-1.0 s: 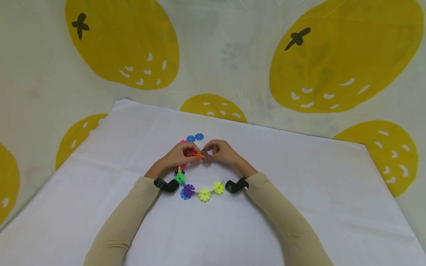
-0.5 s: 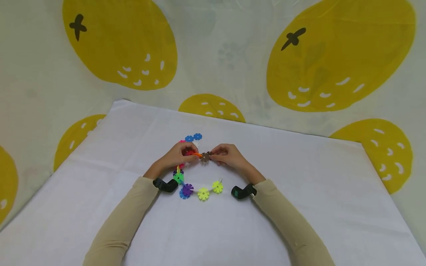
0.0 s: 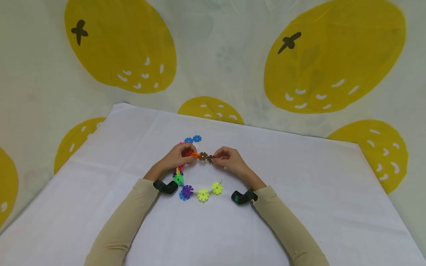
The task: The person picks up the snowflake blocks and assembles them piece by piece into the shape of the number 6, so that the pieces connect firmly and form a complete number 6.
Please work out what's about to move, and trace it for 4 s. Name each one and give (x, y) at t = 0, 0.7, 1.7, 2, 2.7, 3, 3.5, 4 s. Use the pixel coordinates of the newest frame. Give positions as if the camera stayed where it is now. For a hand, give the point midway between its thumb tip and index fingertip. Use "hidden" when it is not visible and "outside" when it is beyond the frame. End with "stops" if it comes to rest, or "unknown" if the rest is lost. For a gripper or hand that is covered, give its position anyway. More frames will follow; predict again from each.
right hand: (217, 159) (217, 159) (216, 159) (216, 159) (216, 158) (217, 154) (214, 153) (210, 147)

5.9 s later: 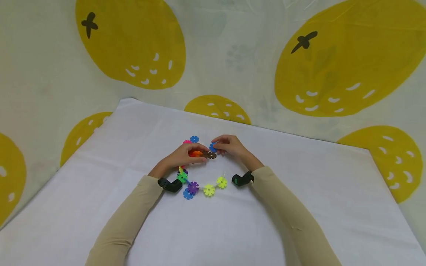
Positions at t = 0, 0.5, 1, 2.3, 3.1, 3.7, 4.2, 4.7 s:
blue snowflake block: (214, 147) (219, 155) (222, 157) (219, 159) (218, 160) (217, 160) (218, 157) (218, 152)
right hand: (217, 144) (222, 151) (224, 154) (221, 156) (220, 156) (219, 156) (227, 160) (228, 169)

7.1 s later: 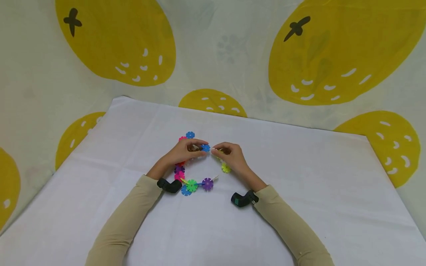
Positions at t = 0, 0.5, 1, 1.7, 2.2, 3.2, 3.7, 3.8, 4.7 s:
multicolored snowflake block chain: (180, 176) (179, 176) (180, 175) (180, 175) (186, 177) (189, 177) (188, 177) (188, 177) (180, 172)
blue snowflake block: (206, 149) (205, 149) (204, 147) (202, 144) (200, 141) (197, 141) (197, 141) (196, 141) (189, 142)
blue snowflake block: (186, 191) (186, 191) (186, 191) (186, 191) (186, 191) (186, 191) (186, 190) (187, 191) (198, 195)
yellow and white snowflake block segment: (223, 163) (222, 162) (220, 156) (220, 151) (218, 147) (216, 144) (216, 145) (215, 144) (209, 143)
left hand: (210, 150) (210, 151) (209, 147) (203, 136) (203, 139) (201, 141) stops
right hand: (216, 150) (215, 151) (215, 147) (210, 174) (216, 173) (193, 199) (189, 194) (189, 195) (198, 202)

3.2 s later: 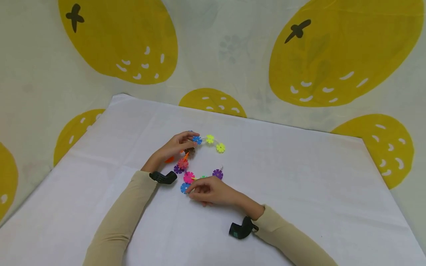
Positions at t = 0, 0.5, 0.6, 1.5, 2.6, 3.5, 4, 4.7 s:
multicolored snowflake block chain: (188, 176) (188, 176) (188, 176) (180, 170) (180, 172) (183, 173) (183, 175) (188, 176)
blue snowflake block: (197, 140) (197, 140) (196, 140) (190, 141) hidden hidden (181, 156) (183, 161)
blue snowflake block: (185, 188) (186, 188) (187, 189) (198, 193) (224, 187) (221, 149) (228, 155) (225, 155)
yellow and white snowflake block segment: (216, 143) (216, 144) (215, 143) (209, 142) (199, 138) (199, 141) (196, 143) (199, 148)
left hand: (201, 140) (201, 140) (200, 140) (198, 141) (200, 137) (204, 141) (204, 142) (208, 148)
right hand: (193, 197) (189, 192) (189, 193) (198, 200) (224, 185) (226, 148) (222, 158) (222, 157)

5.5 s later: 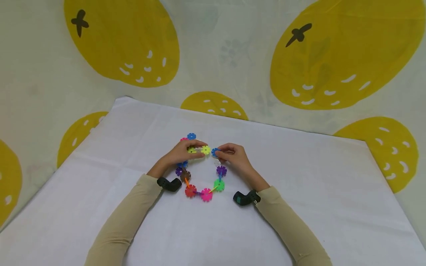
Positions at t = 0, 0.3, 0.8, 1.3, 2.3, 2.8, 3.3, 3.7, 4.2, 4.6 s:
right hand: (220, 151) (219, 152) (218, 154) (218, 153) (216, 156) (214, 156) (213, 155) (212, 155) (213, 144) (204, 142)

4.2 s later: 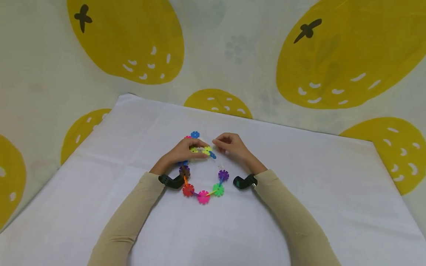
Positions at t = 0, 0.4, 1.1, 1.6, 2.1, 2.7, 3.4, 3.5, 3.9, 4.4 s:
white snowflake block: hidden hidden (206, 140) (212, 142) (218, 152) (220, 154) stops
right hand: (218, 143) (208, 140) (209, 140) (215, 140) (221, 147) (225, 150) (224, 151) stops

